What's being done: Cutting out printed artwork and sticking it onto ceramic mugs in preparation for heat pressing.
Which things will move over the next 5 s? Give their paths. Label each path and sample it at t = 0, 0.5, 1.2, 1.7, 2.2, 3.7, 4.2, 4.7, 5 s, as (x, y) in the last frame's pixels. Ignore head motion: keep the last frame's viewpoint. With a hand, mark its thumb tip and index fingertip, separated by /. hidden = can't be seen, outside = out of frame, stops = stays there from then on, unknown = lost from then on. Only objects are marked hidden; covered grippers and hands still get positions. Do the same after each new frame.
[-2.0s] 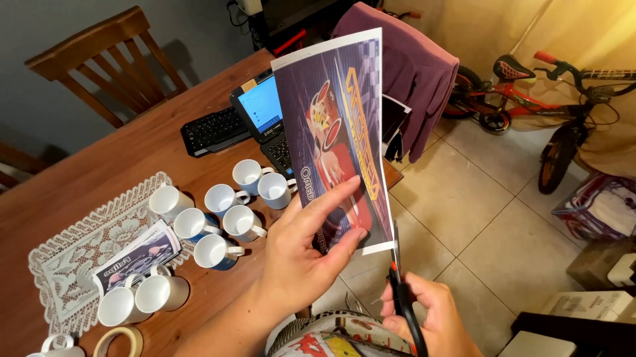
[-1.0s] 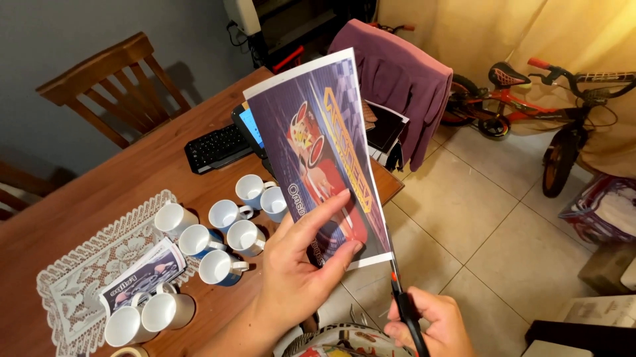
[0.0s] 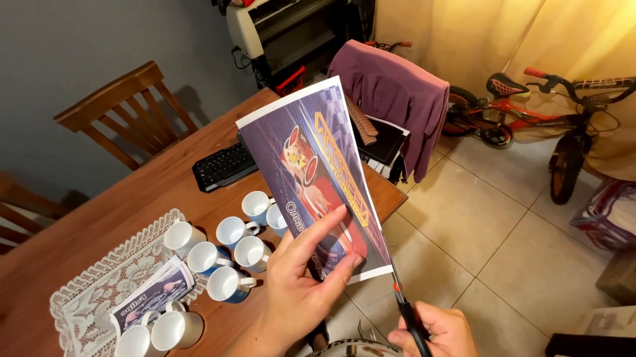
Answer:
black and red scissors: (399, 293) (406, 308) (406, 309) (414, 319) (417, 322) (425, 313) stops
race car print with blue backing: (311, 183) (331, 203) (332, 199) (349, 212) (354, 213) (376, 243) (374, 250) (380, 265) (382, 263)
left hand: (356, 255)/(339, 212) (372, 277)/(355, 234) (373, 278)/(352, 228) (385, 285)/(367, 235) (387, 283)/(367, 231) (374, 262)/(360, 218) (373, 272)/(359, 227) (381, 285)/(367, 240) (383, 285)/(369, 239)
right hand: (390, 335)/(407, 337) (390, 330)/(407, 336) (390, 320)/(408, 332) (391, 317)/(397, 323) (389, 310)/(401, 324) (398, 317)/(417, 321) (395, 321)/(408, 322) (396, 320)/(402, 317) (394, 319)/(399, 318)

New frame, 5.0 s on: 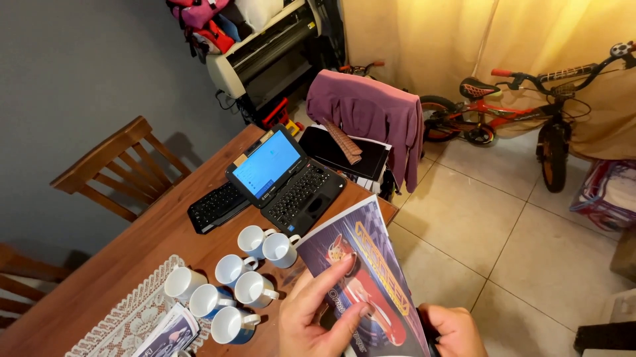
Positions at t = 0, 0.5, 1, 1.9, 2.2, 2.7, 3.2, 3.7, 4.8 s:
black and red scissors: (426, 327) (430, 322) (433, 315) (440, 314) (440, 307) (502, 223) (515, 232) (514, 264) (458, 303)
race car print with blue backing: (364, 282) (371, 282) (379, 281) (392, 287) (397, 292) (396, 288) (406, 296) (360, 265) (335, 260)
left hand: (367, 303)/(349, 260) (377, 306)/(360, 263) (388, 311)/(371, 265) (397, 320)/(384, 274) (400, 324)/(389, 278) (393, 303)/(408, 264) (411, 301)/(438, 264) (441, 264)/(442, 272) (438, 246)/(438, 245)
right hand: (396, 335)/(402, 334) (392, 332)/(400, 325) (396, 329)/(401, 317) (397, 324)/(396, 307) (403, 321)/(401, 306) (462, 259)/(461, 265) (473, 258)/(479, 259) (457, 284)/(458, 283) (434, 343)/(443, 342)

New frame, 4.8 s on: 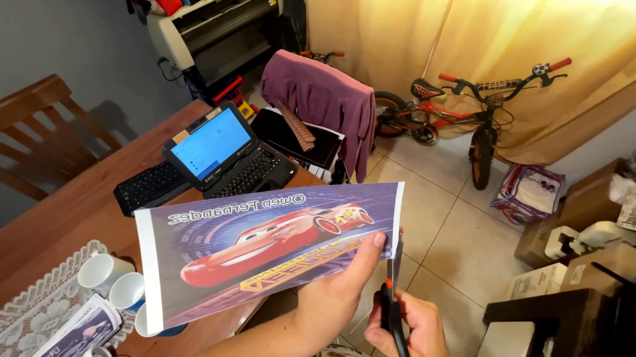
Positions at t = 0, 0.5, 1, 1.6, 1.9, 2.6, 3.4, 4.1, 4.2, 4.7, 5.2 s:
black and red scissors: (391, 290) (390, 288) (388, 290) (387, 285) (385, 284) (381, 286) (387, 289) (395, 289) (405, 278) (474, 209) (491, 223)
race car print with blue backing: (270, 248) (270, 252) (267, 253) (266, 255) (263, 257) (262, 265) (278, 270) (290, 272) (290, 267) (394, 286) (341, 243)
left hand: (374, 235)/(375, 234) (376, 233)/(374, 230) (374, 238)/(373, 243) (377, 238)/(392, 232) (375, 238)/(392, 234) (372, 247)/(390, 243) (383, 257)/(396, 249) (389, 260)/(399, 259) (388, 261)/(395, 269) (364, 348)/(379, 332) (309, 234)/(319, 224)
right hand: (365, 328)/(374, 327) (364, 326)/(374, 327) (363, 328)/(374, 325) (361, 324)/(377, 324) (361, 322)/(379, 323) (358, 316)/(378, 327) (365, 308)/(380, 323) (372, 301)/(377, 316) (385, 296)/(383, 304) (417, 244)/(445, 249) (428, 239)/(431, 238)

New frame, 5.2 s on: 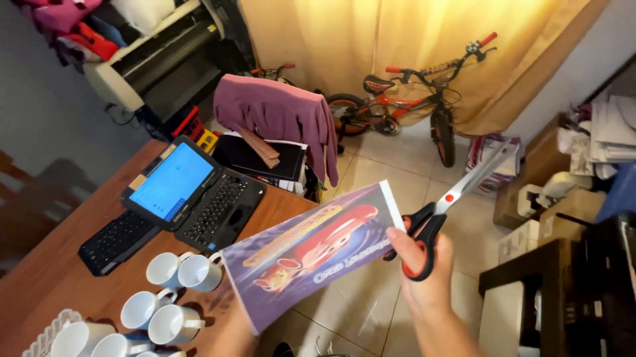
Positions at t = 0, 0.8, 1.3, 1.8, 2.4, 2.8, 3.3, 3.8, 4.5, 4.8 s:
black and red scissors: (444, 203) (357, 289) (354, 292) (355, 293) (356, 287) (356, 284) (355, 282) (358, 279) (358, 280) (363, 282)
race car print with blue backing: (313, 253) (212, 281) (216, 292) (220, 295) (220, 291) (221, 289) (219, 290) (232, 291) (238, 295) (247, 296)
left hand: (282, 251)/(290, 239) (300, 242)/(301, 226) (302, 250)/(303, 239) (308, 255)/(307, 244) (311, 250)/(307, 237) (309, 248)/(308, 238) (305, 246)/(307, 236) (316, 252)/(313, 238) (321, 258)/(318, 243) (328, 261)/(329, 255)
right hand: (392, 230)/(396, 229) (345, 336)/(352, 327) (339, 337)/(349, 327) (340, 337)/(351, 328) (341, 330)/(357, 324) (342, 324)/(359, 322) (342, 321)/(360, 321) (342, 320)/(361, 319) (343, 316)/(360, 318) (346, 313)/(360, 314)

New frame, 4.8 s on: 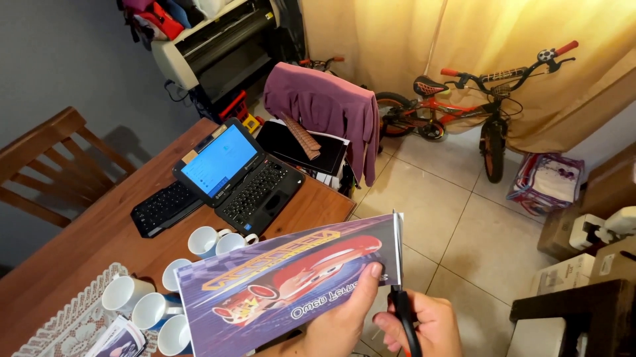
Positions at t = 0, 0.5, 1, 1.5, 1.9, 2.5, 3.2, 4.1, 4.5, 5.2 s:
black and red scissors: (399, 289) (462, 251) (339, 253) (304, 233) stops
race car print with blue backing: (288, 283) (315, 253) (278, 294) (266, 301) (314, 305) (320, 291) (329, 256) (320, 267) (310, 274) (311, 290)
white ceramic mug: (126, 295) (126, 295) (126, 295) (126, 295) (126, 295) (122, 289) (262, 272) (315, 317) (310, 308) (311, 308)
left hand: (373, 262)/(372, 256) (362, 275)/(361, 268) (295, 325)/(293, 317) (252, 331)/(255, 327) (234, 297)/(240, 289) (153, 265)/(135, 277) (247, 291)/(250, 292) (291, 309)/(314, 295) (295, 305)/(310, 298) (296, 310)/(310, 305)
right hand: (376, 317)/(390, 320) (450, 251)/(431, 264) (357, 267)/(359, 269) (319, 240)/(322, 233) (305, 279)/(309, 312) (328, 292)/(321, 292) (329, 274)/(314, 258) (335, 270)/(331, 274) (320, 304)/(328, 267) (323, 311)/(326, 273)

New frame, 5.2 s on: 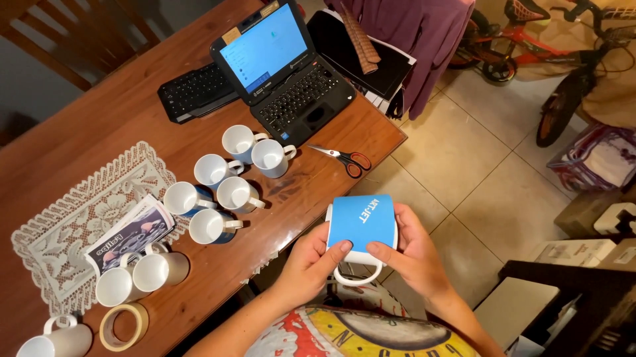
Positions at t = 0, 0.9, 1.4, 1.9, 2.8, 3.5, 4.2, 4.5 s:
race car print with blue backing: (362, 223) (359, 221) (350, 221) (258, 200) (215, 215) (266, 203) (276, 203) (277, 202)
white ceramic mug: (361, 242) (358, 242) (347, 242) (258, 211) (207, 225) (251, 216) (263, 216) (263, 216)
left hand: (349, 242)/(360, 239) (347, 245)/(358, 246) (338, 245)/(348, 244) (253, 213)/(257, 218) (208, 229)/(215, 233) (262, 223)/(270, 224) (270, 224)/(281, 224) (270, 223)/(281, 222)
right hand: (369, 247)/(375, 208) (364, 249)/(371, 208) (356, 248)/(363, 208) (347, 197)/(346, 189) (282, 243)/(284, 239) (281, 228)/(286, 230) (287, 223)/(312, 179) (287, 226)/(315, 171)

